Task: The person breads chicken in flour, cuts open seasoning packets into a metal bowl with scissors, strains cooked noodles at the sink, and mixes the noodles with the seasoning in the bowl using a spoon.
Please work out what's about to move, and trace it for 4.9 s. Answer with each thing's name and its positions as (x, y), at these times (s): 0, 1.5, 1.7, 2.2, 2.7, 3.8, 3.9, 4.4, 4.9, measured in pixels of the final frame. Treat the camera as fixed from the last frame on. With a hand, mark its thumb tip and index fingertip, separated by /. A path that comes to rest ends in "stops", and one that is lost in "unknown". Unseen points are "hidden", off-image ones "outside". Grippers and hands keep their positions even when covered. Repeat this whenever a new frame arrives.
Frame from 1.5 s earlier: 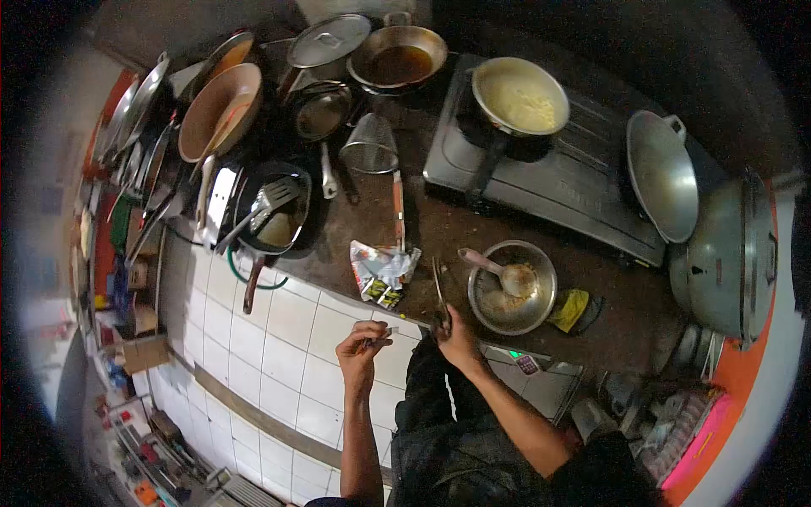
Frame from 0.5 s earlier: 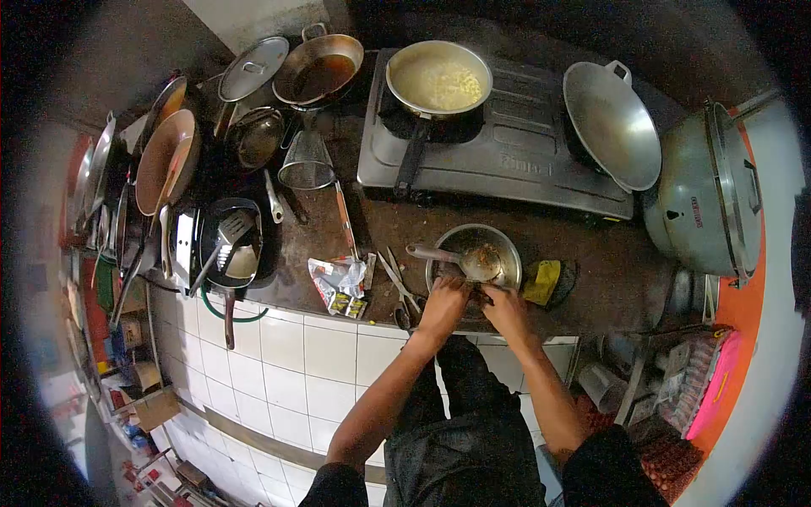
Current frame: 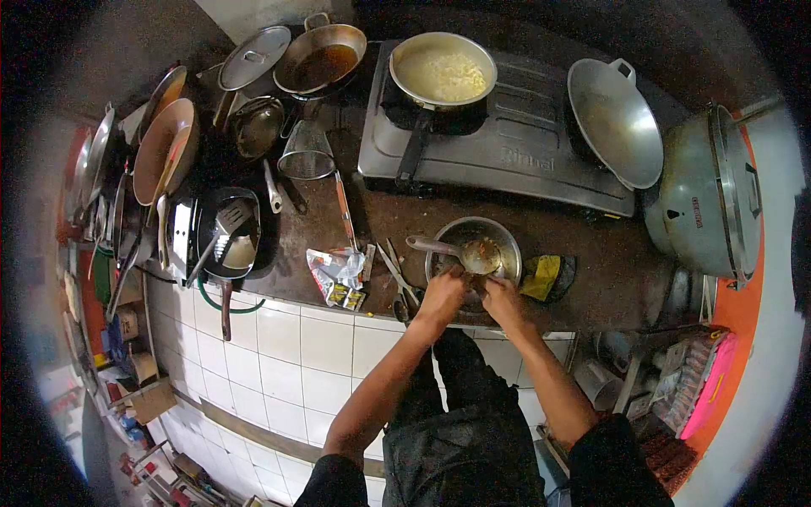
small clear seasoning sachet: (474, 281) (438, 285) (357, 300) (340, 287) (307, 294) hidden hidden hidden hidden
crumpled white noodle wrapper: (337, 276) (337, 276) (337, 276) (337, 276) (319, 288) (341, 365) (340, 366) (416, 366) (519, 488)
left hand: (460, 288)/(464, 281) (423, 292)/(422, 286) (349, 300)/(353, 301) (336, 285)/(327, 278) (309, 297)/(309, 296) (332, 371)/(333, 362) (332, 372)/(333, 362) (406, 375)/(407, 374) (520, 488)/(516, 483)
right hand: (485, 288)/(482, 280) (479, 290)/(479, 269) (414, 279)/(410, 265) (385, 277)/(379, 247) (367, 269)/(371, 247) (364, 286)/(365, 265) (364, 285)/(366, 265) (469, 425)/(471, 420) (579, 504)/(577, 504)

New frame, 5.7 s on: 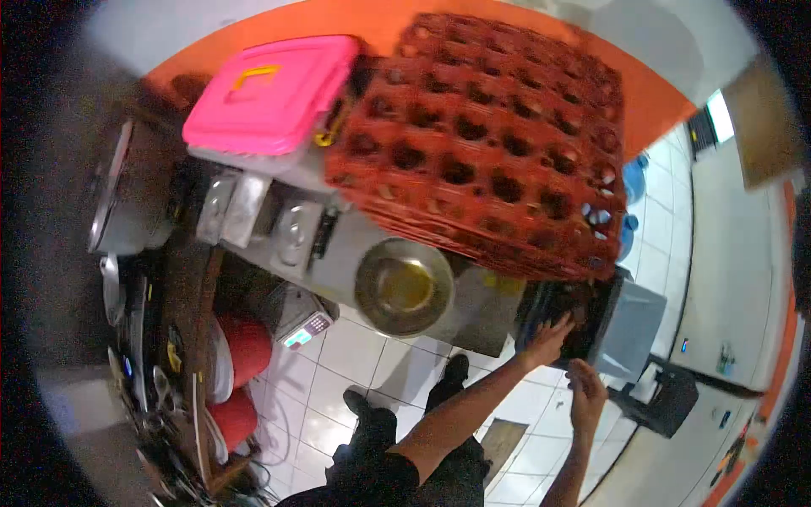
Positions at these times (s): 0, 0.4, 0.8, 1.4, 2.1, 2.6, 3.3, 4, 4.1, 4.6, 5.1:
mesh strainer with wooden handle: (154, 420) (154, 420) (154, 420) (154, 420) (154, 420) (150, 432) (147, 451) outside outside hidden hidden
saucepan with black handle: (117, 367) (117, 367) (117, 367) (117, 367) (117, 367) (117, 367) (121, 373) outside outside outside hidden
cooked yellow noodles: (119, 364) (119, 364) (119, 364) (119, 364) (119, 364) (119, 364) (123, 369) outside outside outside hidden
left hand: (555, 341)/(570, 319) (474, 414)/(483, 397) (301, 478)/(298, 471) (190, 456)/(193, 455) (181, 435)/(178, 438) (163, 467)/(161, 469) (150, 476)/(150, 470) outside outside unknown
right hand: (574, 371)/(577, 355) (567, 302)/(572, 289) (476, 401)/(488, 379) (193, 387)/(190, 385) (149, 396)/(149, 388) (120, 391)/(126, 398) (121, 393)/(129, 397) outside outside unknown

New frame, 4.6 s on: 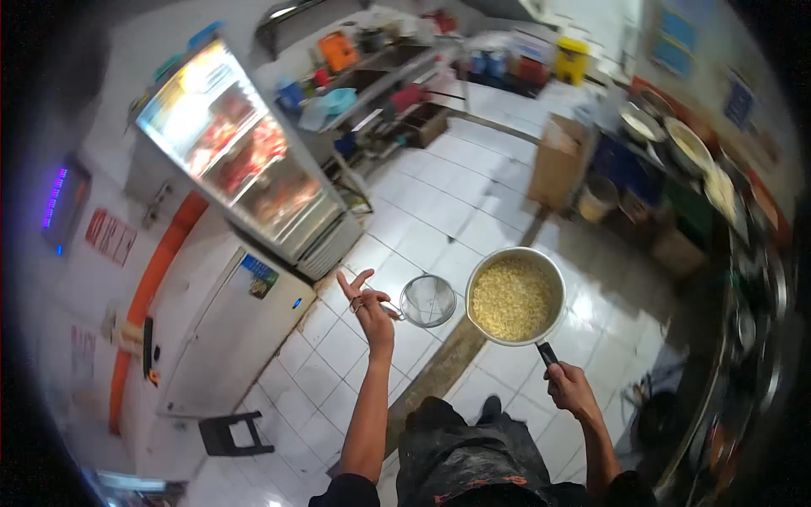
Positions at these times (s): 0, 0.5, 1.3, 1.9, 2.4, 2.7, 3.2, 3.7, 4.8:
mesh strainer with wooden handle: (427, 300) (337, 121) (348, 39) (345, 34) (349, 36) (345, 33) (343, 47) (340, 40) (337, 37)
saucepan with black handle: (514, 297) (392, 126) (376, 41) (360, 42) (353, 48) (349, 44) (373, 49) stops
cooked yellow noodles: (512, 302) (387, 128) (374, 42) (358, 45) (351, 42) (346, 41) (346, 52) (342, 45) (339, 42)
left hand: (365, 284)/(344, 269) (315, 120)/(303, 123) (333, 40)/(324, 46) (334, 38)/(325, 43) (336, 43)/(327, 48) (330, 43)/(323, 48) (337, 52)/(338, 55) (330, 46)/(332, 48) (334, 42)/(334, 44)
right hand: (552, 361)/(546, 378) (413, 142)/(409, 156) (387, 49)/(387, 54) (374, 46)/(379, 49) (375, 49)/(377, 48) (372, 42)/(374, 42) (383, 47)/(386, 50) stops

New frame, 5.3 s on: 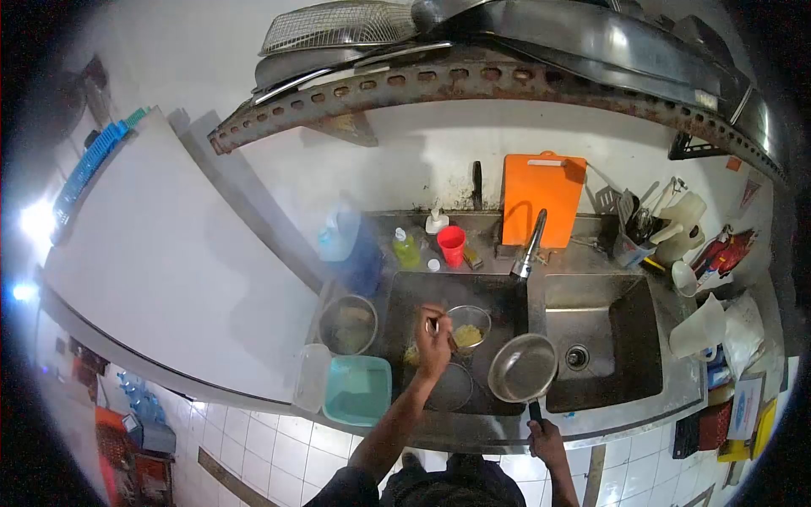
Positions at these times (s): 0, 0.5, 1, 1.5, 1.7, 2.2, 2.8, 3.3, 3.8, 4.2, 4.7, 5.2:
mesh strainer with wooden handle: (466, 327) (443, 433) outside outside hidden hidden hidden hidden hidden hidden hidden hidden
saucepan with black handle: (522, 369) (375, 502) hidden hidden hidden hidden hidden hidden hidden hidden hidden hidden
cooked yellow noodles: (466, 336) (430, 440) outside outside hidden hidden hidden hidden hidden hidden hidden hidden
left hand: (442, 315)/(442, 320) outside/(398, 504) outside outside unknown
right hand: (531, 419)/(528, 426) (461, 499)/(459, 494) outside outside outside unknown

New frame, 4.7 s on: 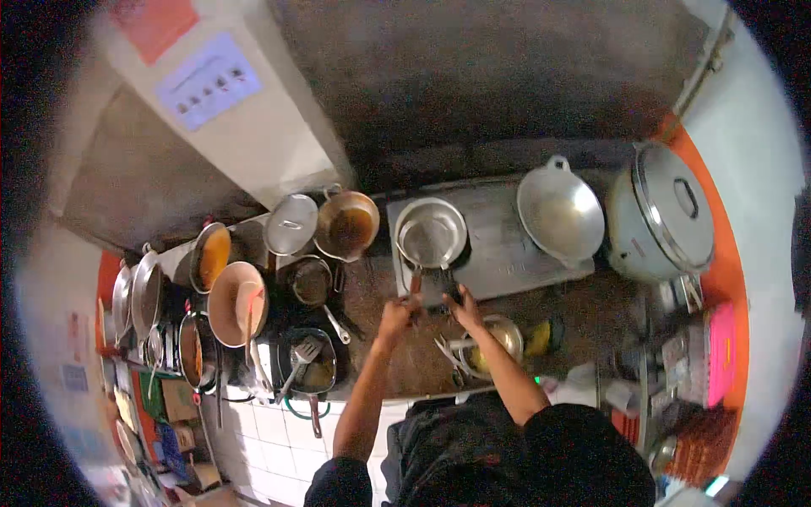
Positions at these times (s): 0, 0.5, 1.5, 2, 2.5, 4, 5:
mesh strainer with wooden handle: (427, 240) (424, 247) (440, 235) (445, 245) (464, 278) (369, 292) (369, 292)
cooked yellow noodles: (483, 360) (483, 360) (483, 360) (483, 360) (491, 349) (496, 345) (530, 398)
steel mixing bowl: (493, 347) (493, 347) (493, 347) (493, 347) (493, 347) (492, 340) (539, 402)
large spoon with pinkish handle: (464, 343) (467, 344) (503, 351) (512, 351) (503, 342) (515, 340) (541, 400)
left hand: (420, 296)/(420, 298) (388, 305)/(408, 304) (411, 298)/(402, 295) (409, 305)/(399, 301) (409, 313)/(401, 310) (472, 356)/(468, 357) (504, 397)/(496, 397)
right hand: (446, 295)/(460, 282) (465, 345)/(470, 349) (501, 361)/(509, 352) (514, 364)/(519, 357) (510, 363)/(512, 350) (522, 358)/(522, 345) (557, 421)/(552, 406)

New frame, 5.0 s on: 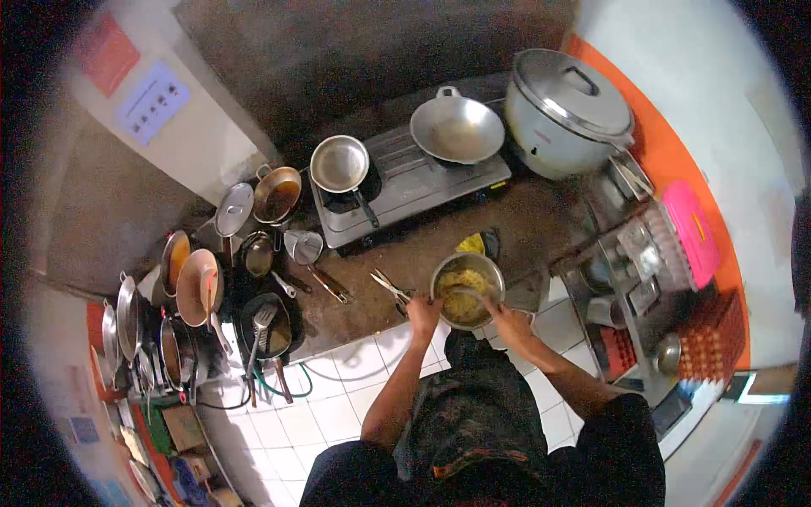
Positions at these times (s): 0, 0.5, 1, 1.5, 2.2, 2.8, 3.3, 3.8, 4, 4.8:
cooked yellow noodles: (464, 295) (501, 404) (596, 490) outside outside (707, 485) (731, 448) (756, 406) (761, 400) (781, 330)
steel mixing bowl: (466, 290) (506, 396) (599, 485) outside outside (707, 483) (732, 444) (755, 404) (761, 398) (781, 324)
large spoon with pinkish handle: (475, 294) (528, 405) (614, 501) outside outside (712, 488) (737, 448) (757, 415) (767, 398) (783, 332)
left hand: (434, 298)/(427, 301) (475, 387)/(470, 379) (595, 476)/(595, 467) outside (685, 494)/(686, 488) (716, 470)/(717, 465) (739, 431)/(738, 427) (760, 393)/(759, 389) (765, 386)/(764, 383) (781, 319)/(780, 315)
right hand: (502, 315)/(490, 298) (543, 429)/(535, 411) outside/(613, 506) outside outside (704, 500)/(710, 494) (731, 460)/(734, 453) (756, 422)/(757, 417) (765, 407)/(766, 403) (784, 341)/(784, 335)

